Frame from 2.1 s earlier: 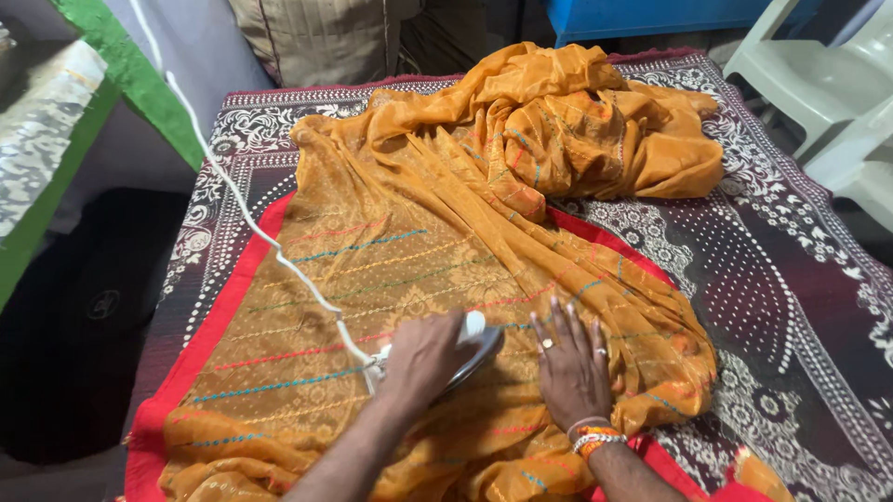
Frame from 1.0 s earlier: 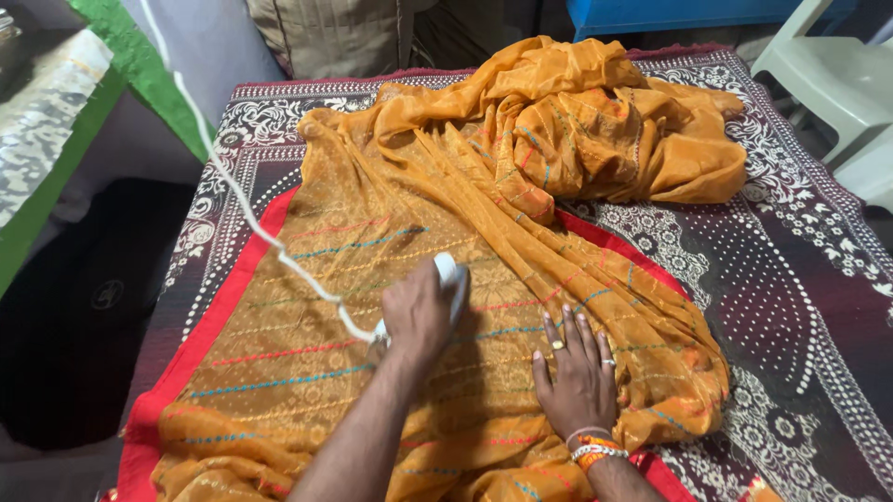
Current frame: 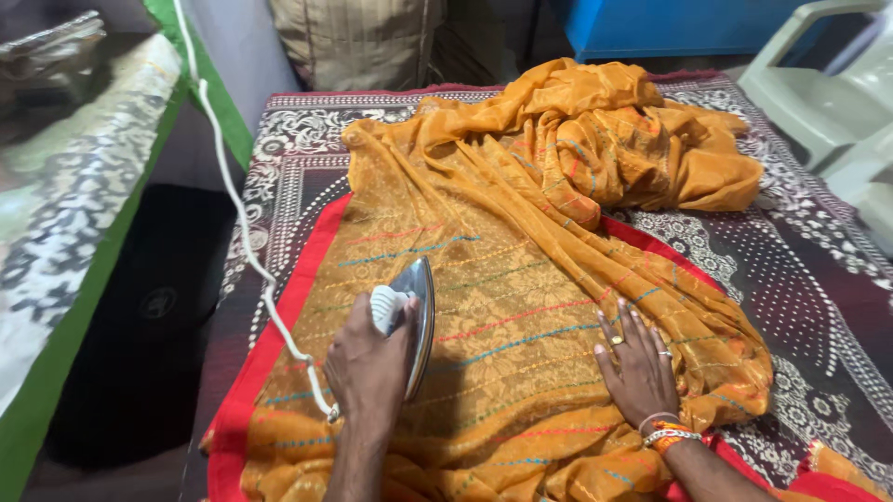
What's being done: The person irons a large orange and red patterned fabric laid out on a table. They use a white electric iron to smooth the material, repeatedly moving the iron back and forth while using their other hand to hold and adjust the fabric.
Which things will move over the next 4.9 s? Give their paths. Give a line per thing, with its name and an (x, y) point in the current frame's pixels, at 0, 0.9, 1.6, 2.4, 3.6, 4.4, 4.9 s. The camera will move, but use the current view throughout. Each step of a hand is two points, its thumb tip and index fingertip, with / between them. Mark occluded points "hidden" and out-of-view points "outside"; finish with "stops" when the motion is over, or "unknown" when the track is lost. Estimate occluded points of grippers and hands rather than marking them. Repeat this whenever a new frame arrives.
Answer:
white electric iron: (393, 332) (308, 278) (353, 303) (410, 360) (418, 303) (455, 336) (489, 288)
left hand: (411, 305)/(381, 314) (335, 265)/(309, 308) (379, 275)/(348, 297) (432, 340)/(416, 334) (436, 279)/(415, 278) (476, 310)/(454, 309) (527, 271)/(500, 273)
right hand: (597, 349)/(601, 310) (304, 351)/(308, 316) (425, 458)/(423, 444) (508, 305)/(526, 267) (540, 287)/(557, 251) (538, 289)/(555, 253) (554, 282)/(558, 254)

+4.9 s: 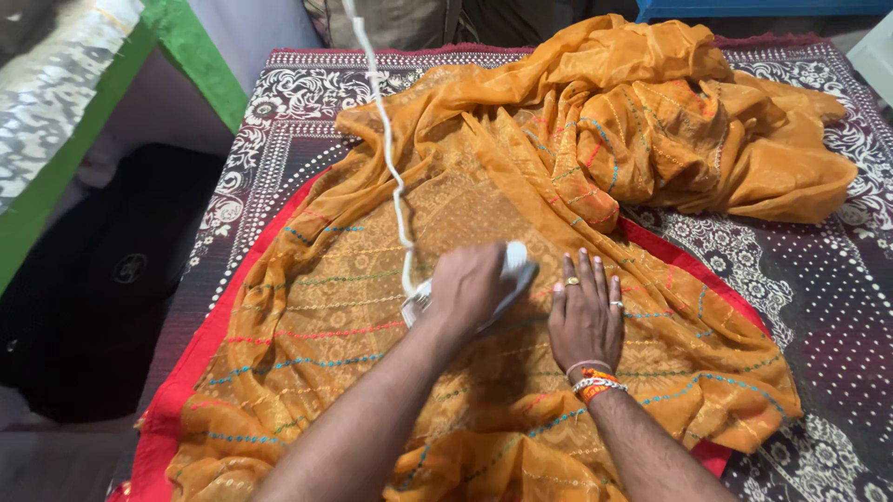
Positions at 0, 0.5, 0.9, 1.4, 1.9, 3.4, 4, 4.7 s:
white electric iron: (477, 286) (429, 354) (431, 380) (498, 388) (443, 399) (437, 268) (447, 274) (491, 366)
orange patterned fabric with red border: (488, 265) (489, 273) (475, 289) (488, 274) stops
left hand: (524, 272)/(493, 270) (473, 343)/(453, 329) (472, 374)/(457, 353) (546, 397)/(524, 380) (485, 393)/(465, 378) (468, 236)/(443, 233) (474, 248)/(452, 242) (529, 343)/(502, 336)
right hand: (558, 286)/(569, 254) (547, 297)/(571, 257) (595, 359)/(637, 323) (606, 362)/(637, 326) (591, 360)/(630, 325) (587, 366)/(610, 326) (587, 366)/(614, 327) (584, 362)/(619, 322)

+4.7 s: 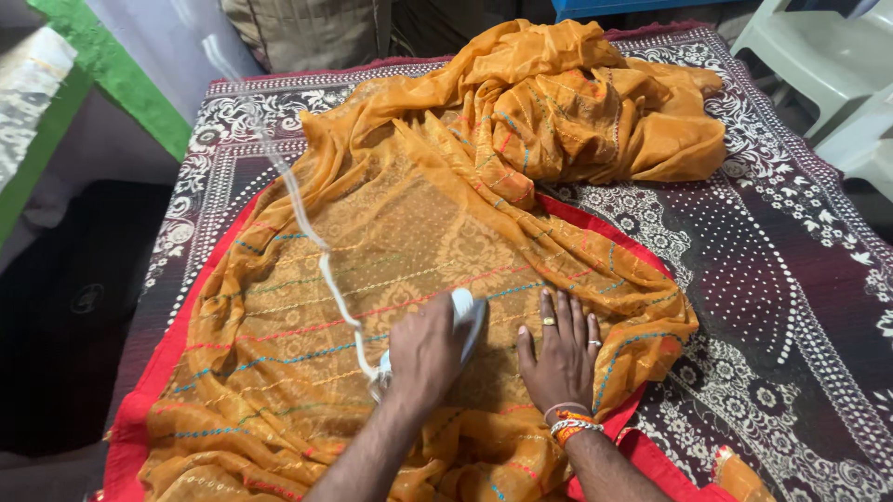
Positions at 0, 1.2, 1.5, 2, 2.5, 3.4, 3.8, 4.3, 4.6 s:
white electric iron: (438, 343) (464, 291) (455, 311) (367, 360) (318, 305) (211, 276) (216, 274) (260, 298) (279, 293)
orange patterned fabric with red border: (433, 258) (433, 258) (433, 258) (433, 258) (433, 258) (395, 266) (387, 277) (402, 281) (428, 267)
left hand: (470, 317)/(446, 315) (501, 269)/(474, 266) (488, 296)/(467, 287) (400, 343)/(369, 339) (343, 289)/(317, 298) (225, 266)/(212, 284) (227, 265)/(217, 291) (277, 278)/(260, 295) (300, 276)/(277, 292)
right hand: (524, 328)/(549, 289) (544, 330)/(554, 290) (543, 328)/(554, 289) (548, 325)/(553, 291) (552, 322)/(558, 288) (228, 317)/(234, 277) (360, 378)/(371, 356) (390, 372)/(391, 362) (462, 249)/(476, 220)

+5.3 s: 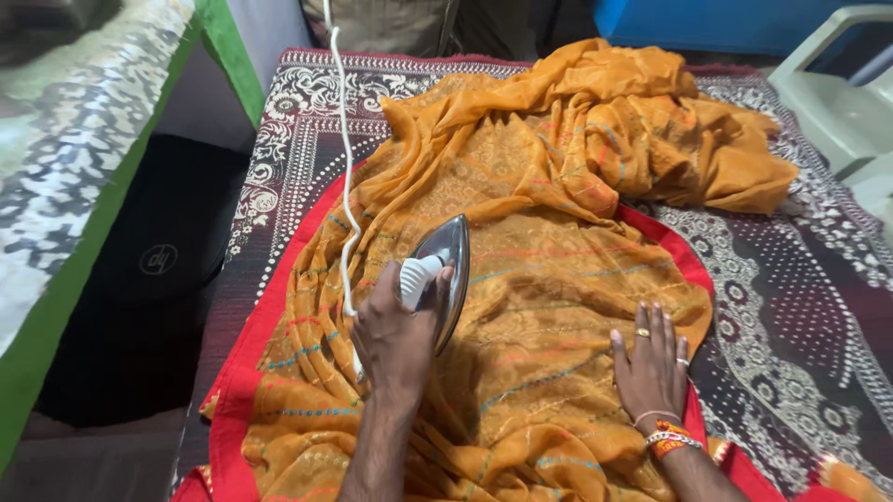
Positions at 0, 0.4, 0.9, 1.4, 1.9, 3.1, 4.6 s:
white electric iron: (421, 289) (422, 293) (434, 298) (450, 323) (433, 353) (465, 333) (460, 265)
left hand: (449, 269)/(415, 279) (451, 272)/(415, 282) (469, 280)/(428, 286) (484, 306)/(453, 301) (469, 336)/(442, 326) (489, 304)/(470, 298) (490, 240)/(465, 240)
right hand: (617, 337)/(645, 305) (589, 357)/(618, 308) (519, 465)/(539, 371) (512, 344)/(559, 290) (512, 401)/(562, 329) (565, 301)/(584, 259) (566, 307)/(587, 263)

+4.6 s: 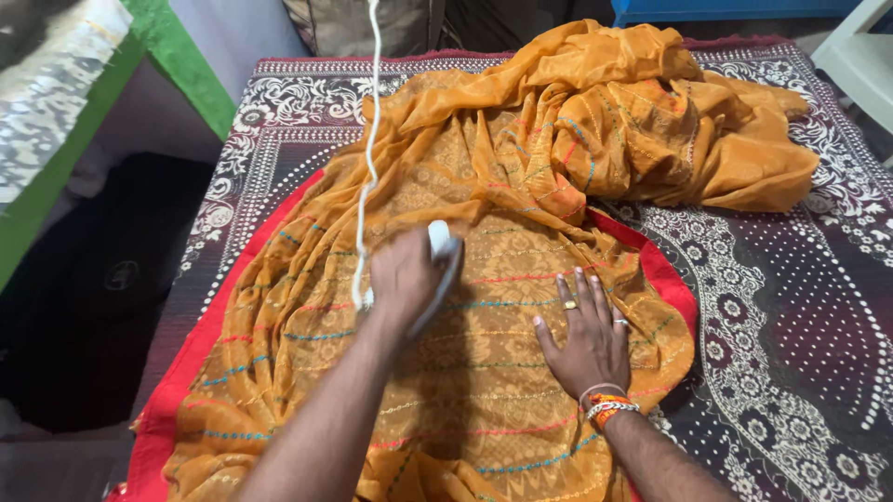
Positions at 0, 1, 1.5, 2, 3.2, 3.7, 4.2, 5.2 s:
white electric iron: (421, 276) (466, 352) (493, 261) (448, 395) (486, 330) (461, 409) (486, 263) (485, 244)
left hand: (452, 249)/(427, 250) (499, 335)/(476, 327) (526, 232)/(505, 234) (491, 379)/(468, 367) (523, 315)/(501, 306) (499, 423)/(471, 395) (523, 239)/(501, 235) (516, 220)/(497, 211)
right hand: (538, 321)/(563, 273) (545, 316)/(565, 271) (553, 318)/(568, 276) (588, 332)/(599, 292) (578, 348)/(609, 307) (574, 347)/(611, 304) (575, 355)/(611, 310) (576, 356)/(609, 310)

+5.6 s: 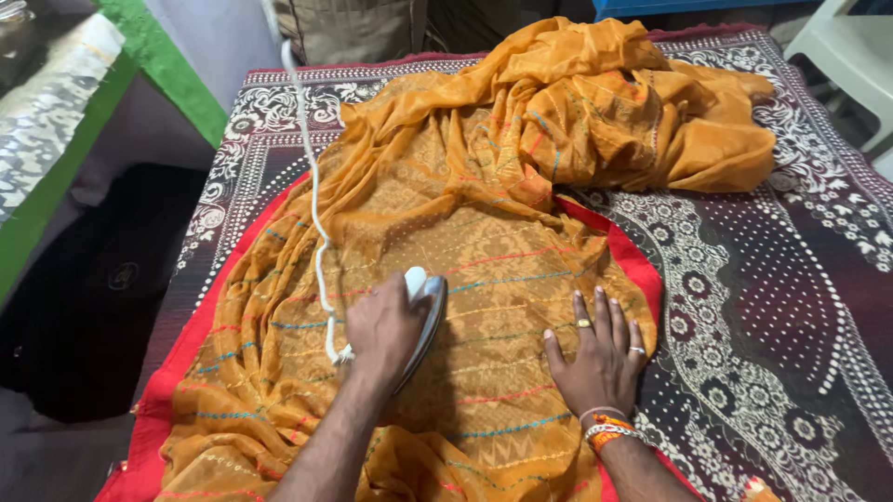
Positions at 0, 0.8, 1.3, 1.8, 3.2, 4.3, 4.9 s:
white electric iron: (402, 328) (377, 373) (474, 386) (434, 333) (481, 255) (340, 305) (269, 275)
left hand: (429, 295)/(402, 294) (413, 357)/(389, 345) (497, 402)/(488, 379) (471, 317)/(445, 304) (520, 226)/(494, 228) (360, 282)/(344, 287) (278, 256)/(259, 274)
right hand: (549, 334)/(581, 290) (549, 330)/(580, 289) (564, 329)/(581, 293) (561, 330)/(581, 294) (555, 333)/(583, 291) (577, 328)/(601, 289) (360, 321)/(371, 275)

